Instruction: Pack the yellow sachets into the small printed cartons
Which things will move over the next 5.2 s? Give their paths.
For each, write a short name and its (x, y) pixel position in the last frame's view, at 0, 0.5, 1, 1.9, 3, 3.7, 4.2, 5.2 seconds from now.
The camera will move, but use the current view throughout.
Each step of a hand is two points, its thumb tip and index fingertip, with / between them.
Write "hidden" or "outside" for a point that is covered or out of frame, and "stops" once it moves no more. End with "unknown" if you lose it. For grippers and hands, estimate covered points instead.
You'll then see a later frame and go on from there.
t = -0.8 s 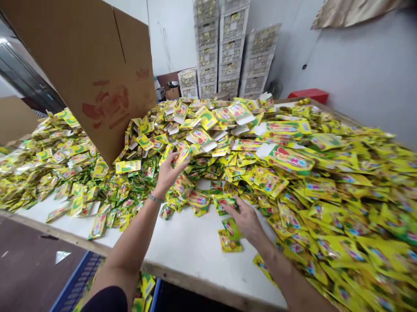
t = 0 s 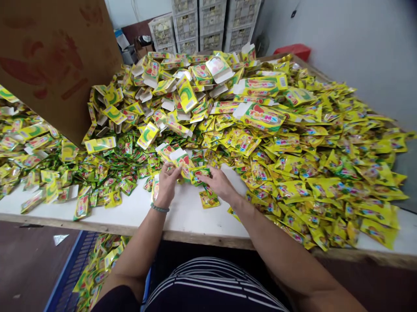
small yellow printed carton: (185, 165) (192, 183) (193, 186) (192, 185) (191, 183) (191, 187) (185, 186) (187, 221)
green and yellow sachet bunch: (201, 174) (211, 173) (209, 174) (202, 175) hidden hidden hidden hidden
green sachet: (212, 190) (212, 190) (212, 190) (212, 190) hidden hidden hidden (215, 178)
left hand: (182, 166)/(175, 165) (189, 176)/(191, 174) (200, 186)/(201, 179) (199, 181)/(199, 175) (195, 177)/(192, 169) (194, 177)/(189, 171) (189, 173)/(185, 169) (207, 190)/(199, 190)
right hand: (197, 174)/(198, 170) (207, 173)/(207, 166) (206, 174)/(205, 170) (204, 174)/(203, 172) (198, 174)/(197, 167) (199, 175)/(197, 174) (195, 180)/(188, 173) (212, 175)/(211, 173)

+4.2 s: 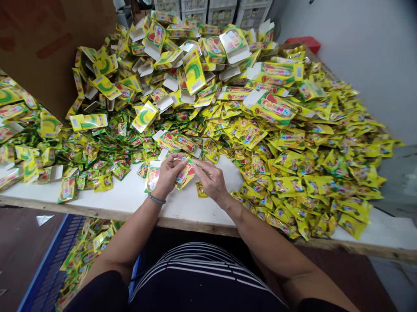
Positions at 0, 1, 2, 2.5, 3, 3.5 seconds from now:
small yellow printed carton: (185, 174) (186, 210) stops
small yellow printed carton: (152, 179) (152, 179) (154, 173) (167, 189) hidden hidden
yellow sachet: (202, 191) (202, 183) (196, 173) (200, 167) (204, 166) (205, 164)
green sachet: hidden (213, 167) (200, 166) (205, 161) (209, 161) (209, 158)
left hand: (188, 161)/(184, 156) (203, 179)/(195, 179) (169, 171)/(152, 165) (175, 184)/(161, 182) unknown
right hand: (194, 168)/(187, 160) (210, 165)/(210, 163) (195, 170)/(198, 164) (199, 162)/(201, 160) (205, 164)/(204, 160) (203, 161)/(205, 155)

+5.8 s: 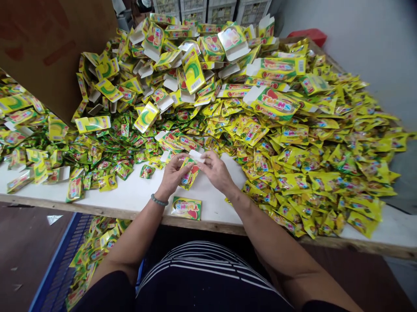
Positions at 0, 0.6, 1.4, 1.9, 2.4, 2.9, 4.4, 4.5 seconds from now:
small yellow printed carton: (189, 174) (190, 176) (185, 180) (185, 207) stops
green sachet: (147, 172) (147, 172) (147, 172) (146, 170) (144, 168) (206, 179) stops
green sachet: hidden hidden hidden hidden hidden (189, 164) (203, 159) (202, 162)
left hand: (194, 165)/(188, 158) (193, 167)/(185, 159) (190, 169)/(184, 163) (170, 152)/(161, 152) (152, 171)/(145, 169) (199, 167)/(190, 163) (187, 152)/(178, 153) (178, 142)/(168, 147)
right hand: (195, 162)/(194, 161) (196, 163)/(194, 162) (193, 169)/(187, 170) (212, 159)/(208, 148) (211, 163)/(206, 154) (209, 157)/(209, 153) (204, 157)/(210, 156) (200, 159)/(208, 157)

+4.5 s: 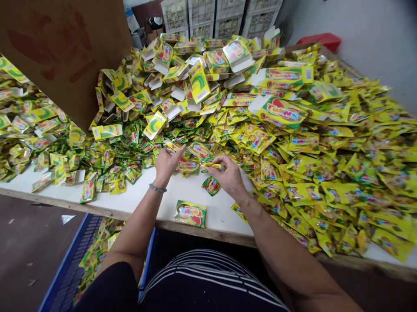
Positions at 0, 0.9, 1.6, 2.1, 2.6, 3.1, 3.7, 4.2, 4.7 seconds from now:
small yellow printed carton: (175, 149) (198, 178) (197, 176) (196, 178) (193, 178) (194, 180) (190, 181) (189, 210) (188, 208)
yellow sachet: (216, 166) (215, 163) (206, 165) hidden hidden hidden hidden hidden hidden
left hand: (185, 148)/(176, 153) (201, 176)/(200, 173) (203, 175)/(203, 168) (202, 174)/(199, 166) (198, 168)/(194, 162) (198, 170)/(190, 162) (195, 168)/(190, 162) (199, 198)/(198, 198) (187, 172)/(195, 157)
right hand: (206, 166)/(214, 164) (210, 166)/(210, 163) (208, 164)/(207, 164) (199, 169)/(199, 175) (200, 169)/(200, 172) (200, 168)/(197, 167) (197, 177)/(191, 166) (223, 159)/(221, 154) (223, 163)/(218, 162)

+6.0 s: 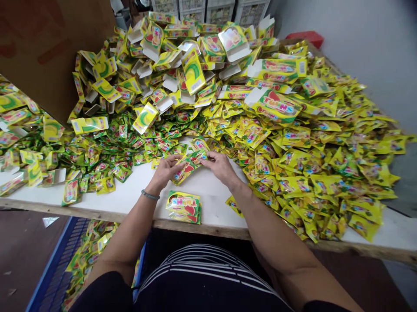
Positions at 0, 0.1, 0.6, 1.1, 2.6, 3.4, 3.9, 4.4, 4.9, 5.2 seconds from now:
small yellow printed carton: (184, 169) (182, 169) (163, 165) (176, 170) (185, 175) (187, 175) (188, 170) (185, 172) (182, 169) (184, 173)
green sachet: (197, 159) (195, 160) (169, 150) hidden hidden hidden hidden hidden hidden hidden
yellow sachet: hidden hidden (183, 161) (203, 152) (195, 162) (194, 164) hidden hidden hidden hidden
left hand: (186, 164)/(183, 159) (187, 165)/(184, 160) (167, 155)/(162, 153) (180, 164)/(175, 161) (193, 175)/(190, 163) (194, 174)/(192, 163) (192, 168)/(189, 159) (191, 163)/(188, 154) (185, 159)/(181, 150) (189, 162)/(186, 157)
right hand: (197, 159)/(199, 161) (194, 162)/(198, 164) (182, 173)/(177, 163) (204, 153)/(204, 142) (195, 167)/(193, 160) (198, 170)/(192, 159) (200, 157)/(199, 150) (194, 162)/(192, 152) (187, 164)/(190, 154) (191, 161)/(190, 157)

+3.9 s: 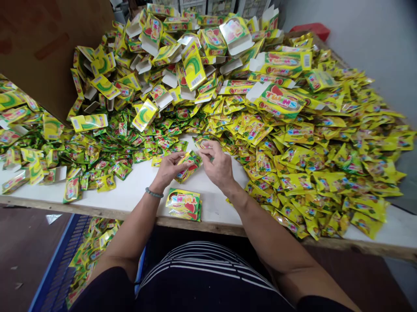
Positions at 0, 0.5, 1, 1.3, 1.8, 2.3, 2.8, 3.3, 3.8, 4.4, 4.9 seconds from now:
small yellow printed carton: (188, 167) (186, 169) (184, 166) (185, 170) (187, 172) (185, 174) (183, 175) (184, 203) (185, 208) (80, 267) hidden
small yellow printed carton: (203, 145) (203, 145) (203, 145) (203, 145) (203, 145) (203, 145) (203, 145) (205, 151) (190, 178) (190, 178) (184, 183)
green sachet: hidden hidden hidden hidden hidden hidden hidden hidden (201, 153) (193, 165) (193, 165)
left hand: (193, 165)/(190, 156) (192, 160)/(189, 151) (186, 156)/(182, 147) (189, 159)/(187, 154) (193, 163)/(185, 154) (188, 162)/(186, 154) (189, 161)/(185, 151) (191, 216)/(190, 188) (186, 228)/(185, 200) (91, 254)/(86, 228) (189, 169)/(182, 161)
right hand: (201, 154)/(200, 148) (195, 159)/(193, 149) (188, 161)/(191, 152) (192, 158)/(191, 154) (192, 159)/(192, 158) (195, 163)/(187, 162) (189, 166)/(184, 159) (202, 157)/(201, 147) (205, 152)/(201, 143) (201, 157)/(199, 149) (204, 159)/(204, 151)

